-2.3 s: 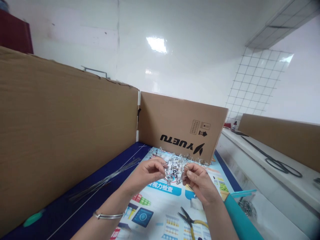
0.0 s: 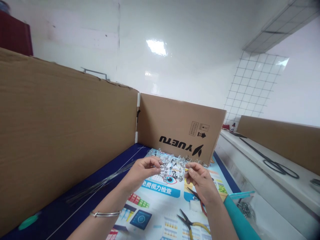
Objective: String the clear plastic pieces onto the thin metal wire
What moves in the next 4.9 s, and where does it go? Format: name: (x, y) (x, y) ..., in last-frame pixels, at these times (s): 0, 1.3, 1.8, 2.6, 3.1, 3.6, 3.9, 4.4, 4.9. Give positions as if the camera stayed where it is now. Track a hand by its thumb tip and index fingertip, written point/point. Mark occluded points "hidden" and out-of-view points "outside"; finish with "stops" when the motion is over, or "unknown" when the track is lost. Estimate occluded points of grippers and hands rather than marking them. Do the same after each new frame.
wire cluster of clear plastic pieces: (173, 169) (172, 172) (166, 187) (156, 213) (157, 214) (158, 216) (158, 217) (158, 217) (155, 222)
left hand: (161, 170)/(159, 169) (158, 173)/(156, 169) (152, 187)/(155, 184) (137, 212)/(145, 216) (153, 200)/(158, 201) (153, 203)/(160, 204) (153, 202)/(158, 205) (152, 200)/(157, 204) (150, 205)/(156, 205)
right hand: (190, 169)/(188, 167) (187, 182)/(187, 176) (177, 202)/(177, 197) (171, 232)/(163, 231) (170, 236)/(162, 234) (171, 236)/(163, 236) (173, 234)/(164, 232) (176, 238)/(166, 234) (163, 215)/(156, 211)

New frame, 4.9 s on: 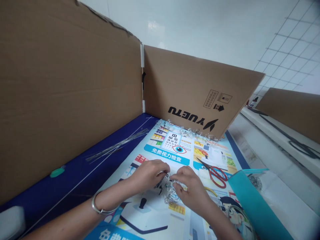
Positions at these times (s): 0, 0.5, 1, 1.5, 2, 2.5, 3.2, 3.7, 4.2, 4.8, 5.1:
left hand: (163, 172)/(169, 173) (164, 172)/(168, 174) (160, 176)/(165, 177) (161, 179)/(164, 182) (158, 176)/(162, 178) (162, 180)/(165, 183) (164, 184)/(168, 185) (162, 186)/(168, 186) (163, 186)/(168, 185) (163, 178)/(163, 179) (163, 183)/(166, 187)
right hand: (177, 183)/(170, 180) (178, 185)/(171, 185) (176, 183)/(171, 184) (174, 182)/(170, 183) (174, 182)/(170, 182) (175, 182)/(174, 181) (176, 184)/(174, 186) (176, 186)/(172, 191) (173, 187)/(172, 190) (176, 183)/(174, 186) (175, 185)/(171, 187)

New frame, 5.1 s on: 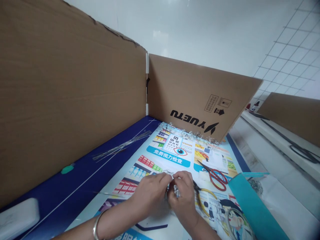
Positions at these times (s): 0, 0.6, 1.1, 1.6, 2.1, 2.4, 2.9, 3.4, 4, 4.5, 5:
wire cluster of clear plastic pieces: (170, 190) (169, 180) (170, 189) (169, 187) (170, 189) (169, 190) (169, 191) (169, 191) (168, 192) (167, 192) (166, 188)
left hand: (164, 183)/(167, 186) (163, 174)/(163, 175) (162, 182)/(169, 182) (159, 179)/(166, 177) (159, 180)/(164, 179) (160, 182)/(166, 181) stops
right hand: (175, 185)/(172, 186) (178, 182)/(176, 185) (174, 181)/(173, 184) (176, 182)/(176, 184) (178, 188)/(178, 187) (177, 189)/(178, 189) (173, 189)/(175, 188) (175, 188)/(174, 186) (177, 188)/(179, 183) (174, 195)/(171, 193) (168, 198)/(165, 196)

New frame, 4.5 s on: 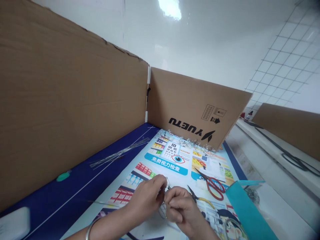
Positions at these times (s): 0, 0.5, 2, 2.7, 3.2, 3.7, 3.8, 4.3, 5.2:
wire cluster of clear plastic pieces: (165, 200) (163, 195) (167, 193) (163, 197) (159, 205) (160, 203) (160, 203) (163, 194) (163, 191)
left hand: (158, 191)/(163, 191) (157, 189)/(164, 189) (166, 187)/(171, 187) (164, 186)/(168, 188) (166, 190)/(166, 193) (166, 188)/(164, 193) (166, 187)/(164, 192) (164, 185)/(164, 188) (163, 181)/(163, 185)
right hand: (171, 203)/(169, 200) (165, 205)/(162, 203) (170, 189)/(171, 194) (170, 189)/(172, 190) (167, 191)/(170, 193) (166, 190)/(168, 191) (167, 190)/(169, 188) (172, 185)/(175, 183) (174, 188)/(170, 181)

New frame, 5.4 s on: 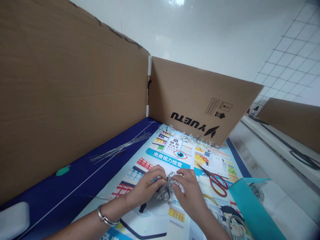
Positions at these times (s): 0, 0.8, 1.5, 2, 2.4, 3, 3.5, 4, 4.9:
wire cluster of clear plastic pieces: (166, 189) (167, 191) (168, 192) (169, 193) (169, 194) (167, 196) (165, 198) (165, 198) (165, 201)
left hand: (165, 179)/(165, 184) (164, 181)/(167, 185) (166, 181)/(169, 184) (169, 182)/(169, 184) (169, 182)/(169, 186) (168, 181)/(168, 185) (169, 181)/(167, 183) (167, 182)/(166, 183) (166, 185)/(170, 189)
right hand: (176, 184)/(171, 180) (174, 183)/(171, 184) (174, 184)/(171, 186) (177, 183)/(173, 182) (176, 183)/(171, 183) (177, 184)/(176, 184) (178, 185)/(176, 187) (177, 185)/(173, 188) (175, 186)/(171, 190)

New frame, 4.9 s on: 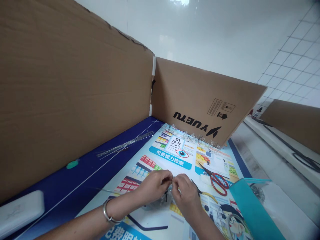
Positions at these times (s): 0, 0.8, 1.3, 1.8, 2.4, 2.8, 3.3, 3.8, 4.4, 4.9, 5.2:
left hand: (168, 181)/(172, 185) (167, 182)/(170, 183) (171, 182)/(171, 180) (172, 177)/(169, 173) (168, 178)/(170, 179) (168, 179)/(170, 180) (170, 180)/(170, 180) (172, 177)/(168, 174) (168, 180)/(170, 177) stops

